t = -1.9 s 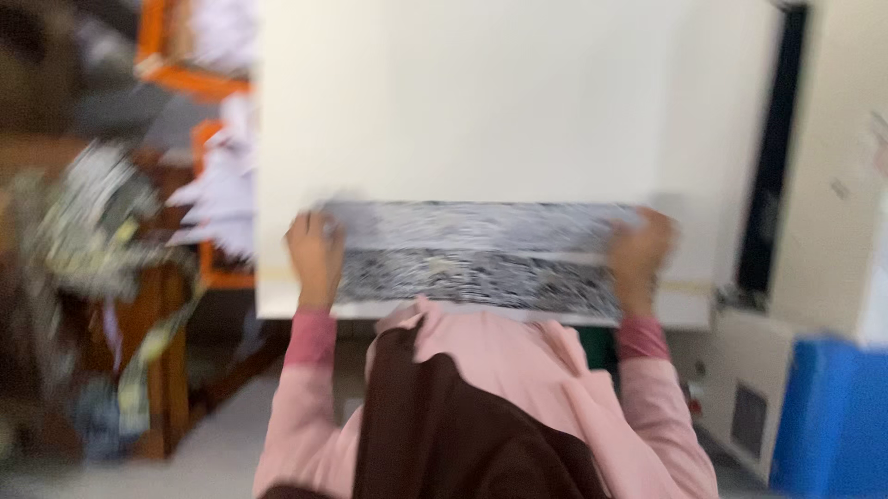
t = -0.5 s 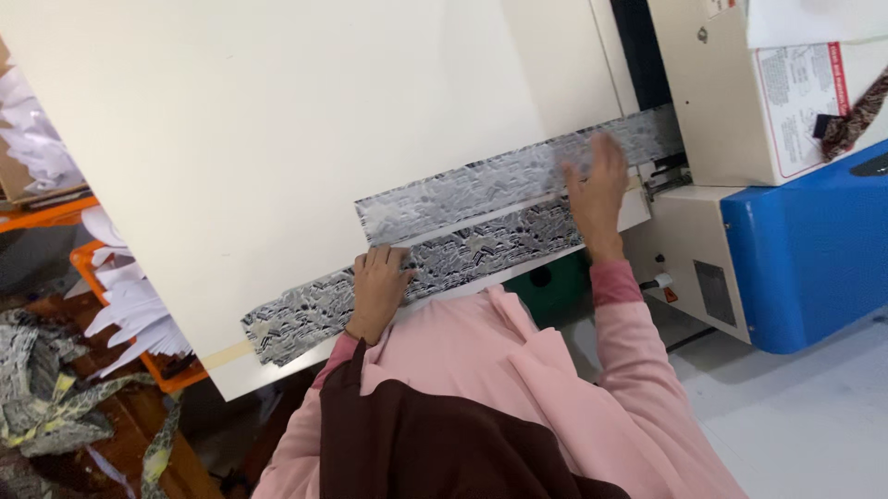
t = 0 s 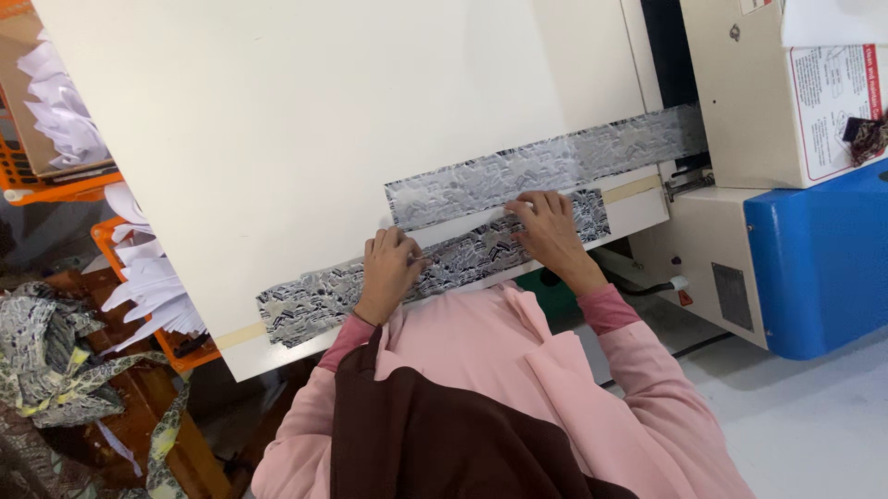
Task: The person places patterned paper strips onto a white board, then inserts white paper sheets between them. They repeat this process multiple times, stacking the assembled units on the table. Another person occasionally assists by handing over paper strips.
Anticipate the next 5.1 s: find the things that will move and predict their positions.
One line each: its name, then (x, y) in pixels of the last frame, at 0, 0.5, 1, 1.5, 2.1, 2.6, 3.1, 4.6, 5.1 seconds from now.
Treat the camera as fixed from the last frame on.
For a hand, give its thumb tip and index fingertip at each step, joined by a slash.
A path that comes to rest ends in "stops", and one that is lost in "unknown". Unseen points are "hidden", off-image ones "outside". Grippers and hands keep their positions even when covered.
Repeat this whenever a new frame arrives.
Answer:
black-and-white patterned strip: (441, 266) (440, 265) (419, 171) (370, 142) (352, 133) stops
translucent white strip: hidden hidden hidden outside outside outside outside (387, 122) (380, 109)
left hand: (427, 264)/(415, 258) (425, 291)/(428, 279) (285, 218)/(287, 212) (254, 186)/(220, 164) (577, 47)/(620, 12) (841, 5)/outside outside (233, 185)/(208, 184) (237, 177)/(203, 177)
right hand: (514, 237)/(508, 207) (517, 246)/(508, 238) (560, 98)/(569, 86) (627, 13)/outside (790, 9)/outside outside outside (562, 50)/(594, 10) (563, 44)/(595, 9)

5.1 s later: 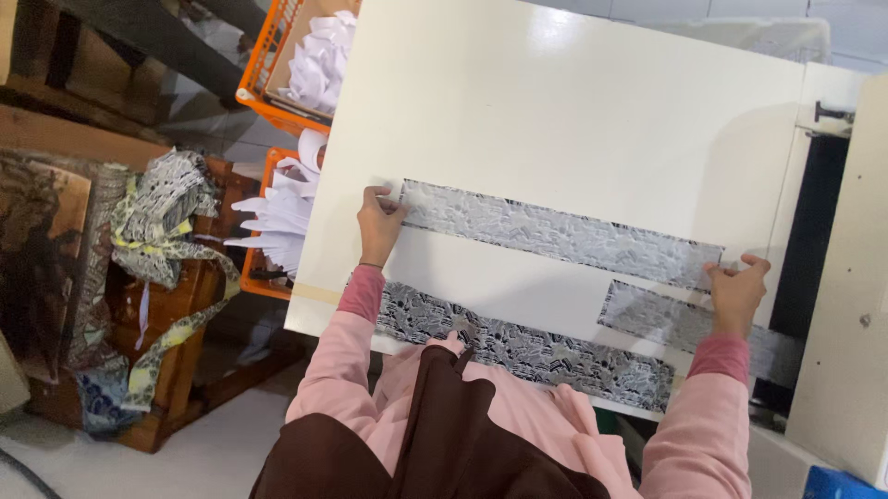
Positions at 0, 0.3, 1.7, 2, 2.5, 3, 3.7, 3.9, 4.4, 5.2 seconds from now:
black-and-white patterned strip: (559, 234) (564, 235) (659, 282) (668, 287) stops
black-and-white patterned strip: (520, 351) (520, 351) (520, 351) (520, 351) (491, 357) (494, 357) (489, 294) (487, 296) (505, 304) (505, 304)
translucent white strip: (559, 234) (561, 233) (654, 280) (668, 287) stops
left hand: (410, 203)/(388, 189) (408, 204)/(391, 190) (516, 282)/(520, 251) (523, 322)/(525, 302) (510, 354)/(503, 348) (459, 365)/(460, 344) (376, 265)/(363, 246) (353, 260)/(338, 235) (536, 263)/(546, 239) outside
right hand: (706, 263)/(746, 255) (705, 257)/(744, 249) (715, 273)/(784, 290) (671, 302)/(715, 297) (570, 380)/(583, 355) (612, 405)/(620, 386) (640, 323)/(661, 313) (687, 319)/(711, 312) outside outside

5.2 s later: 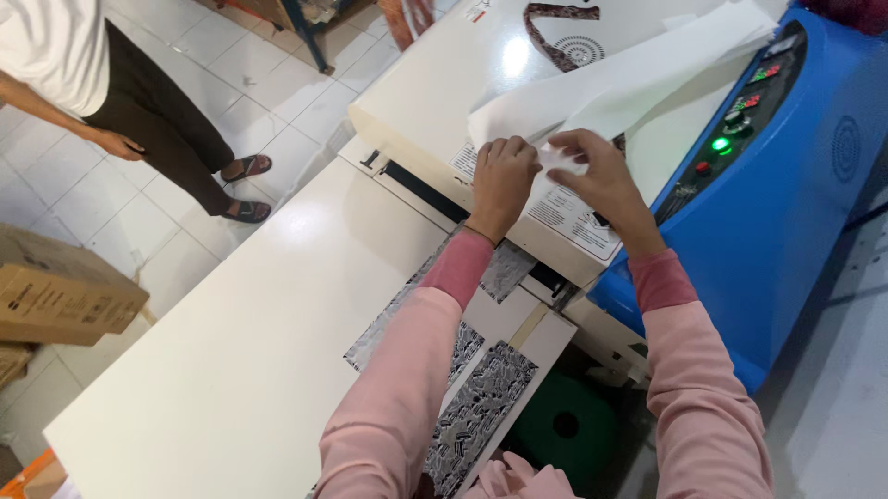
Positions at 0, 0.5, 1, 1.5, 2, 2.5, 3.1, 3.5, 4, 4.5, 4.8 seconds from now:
black-and-white patterned strip: (465, 349) (465, 349) (465, 349) (465, 349) (465, 349) (465, 349) (465, 349) (465, 349) (351, 438) (392, 411) (424, 373)
translucent white strip: (638, 100) (508, 184) (370, 424) (369, 454) (371, 446) (361, 448) (371, 444) (365, 428) (365, 430) (402, 407) (430, 371)
left hand: (539, 167)/(534, 159) (394, 261)/(386, 255) outside outside outside outside outside outside outside outside (385, 477)/(361, 456)
right hand: (551, 176)/(554, 147) (651, 131)/(628, 118) (490, 320)/(490, 312) (478, 342)/(474, 314) (472, 305)/(471, 307) (463, 318)/(466, 294) (461, 317)/(463, 293) (457, 308)/(458, 284) (458, 312)/(458, 291) (449, 343)/(479, 305) (467, 311)/(504, 270)

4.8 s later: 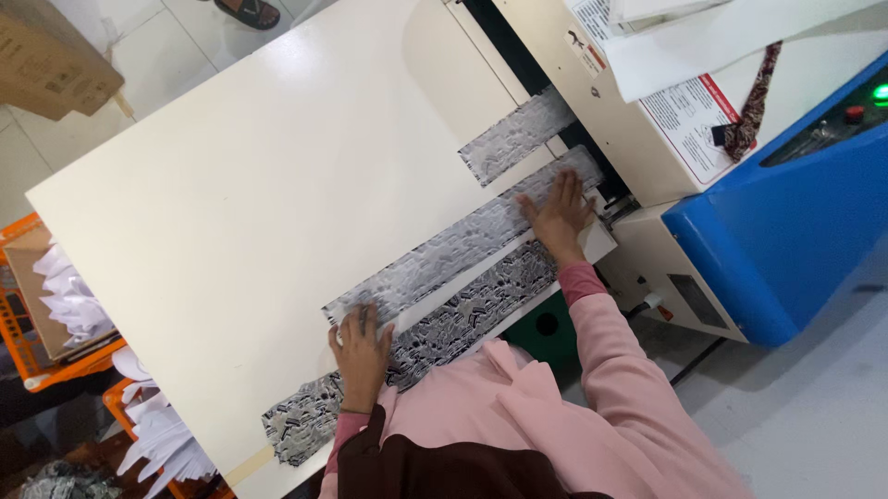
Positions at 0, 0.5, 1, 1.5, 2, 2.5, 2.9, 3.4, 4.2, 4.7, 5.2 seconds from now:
black-and-white patterned strip: (462, 243) (475, 222) (468, 205) (477, 222) (475, 245) (479, 242) stops
black-and-white patterned strip: (430, 342) (430, 342) (430, 342) (430, 342) (430, 342) (430, 342) (419, 355) (415, 358) (354, 273) (317, 281) (317, 281)
translucent white strip: (462, 243) (476, 221) (469, 204) (477, 222) (475, 245) (479, 242) stops
left hand: (390, 327)/(371, 304) (410, 299)/(387, 276) (103, 480)/outside (365, 359)/(353, 348) (392, 354)/(372, 325) (407, 351)/(391, 327) (397, 366)/(387, 367) (401, 387)/(407, 371) (246, 339)/(230, 340) (264, 297)/(243, 280) (535, 137)/(557, 105)
right hand: (515, 193)/(565, 161) (538, 172)/(584, 147) (513, 165)/(537, 139) (465, 305)/(460, 286) (517, 206)/(562, 175) (530, 200)/(572, 172) (505, 294)/(497, 270) (480, 330)/(465, 321) (464, 179)/(472, 162) (572, 136)/(590, 115) (574, 124)/(603, 124)

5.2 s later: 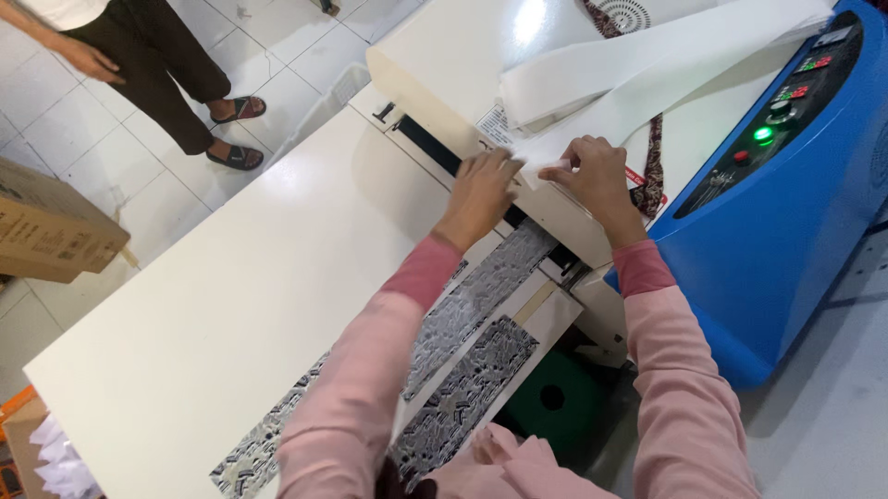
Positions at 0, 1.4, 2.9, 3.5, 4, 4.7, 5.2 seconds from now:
black-and-white patterned strip: (298, 402) (298, 402) (298, 402) (298, 402) (299, 365) (374, 300) (400, 274)
translucent white strip: (666, 90) (654, 86) (346, 350) (335, 348) (333, 350) (384, 299) (405, 274)
left hand: (509, 194)/(521, 162) (509, 133)/(505, 125) (266, 458)/(240, 462) (265, 446)/(230, 452) (270, 453)/(232, 457) (365, 403)/(341, 383) (393, 375)/(369, 353)
right hand: (542, 175)/(569, 169) (805, 56)/(792, 33) (468, 234)/(477, 204) (465, 227)/(471, 198) (467, 229)/(472, 201) (448, 244)/(483, 205) (469, 222)/(508, 186)

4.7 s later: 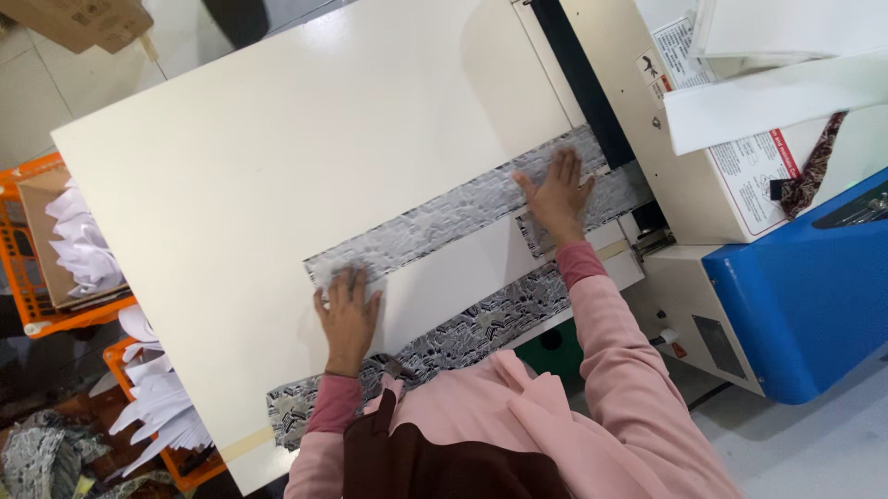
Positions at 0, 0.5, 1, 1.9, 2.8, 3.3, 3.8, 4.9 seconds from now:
black-and-white patterned strip: (455, 212) (489, 195) (498, 222) stops
black-and-white patterned strip: (437, 349) (437, 349) (448, 345) (451, 319) (424, 293) stops
translucent white strip: (455, 212) (489, 194) (498, 222) stops
translucent white strip: (780, 104) (780, 104) (780, 104) (780, 104) (780, 104) (868, 86) (883, 83) (706, 136)
left hand: (378, 294)/(361, 270) (413, 279)/(397, 250) (445, 336)/(437, 330) (345, 380)/(339, 376) (316, 310)/(291, 288) (601, 173)/(627, 147) (681, 130)/(679, 128) (501, 185)/(502, 176)
right hand: (513, 171)/(564, 142) (544, 155)/(597, 130) (516, 280)/(513, 259) (556, 265)/(559, 250) (677, 159)/(692, 146) (696, 143)/(705, 131) (705, 140)/(709, 140) outside

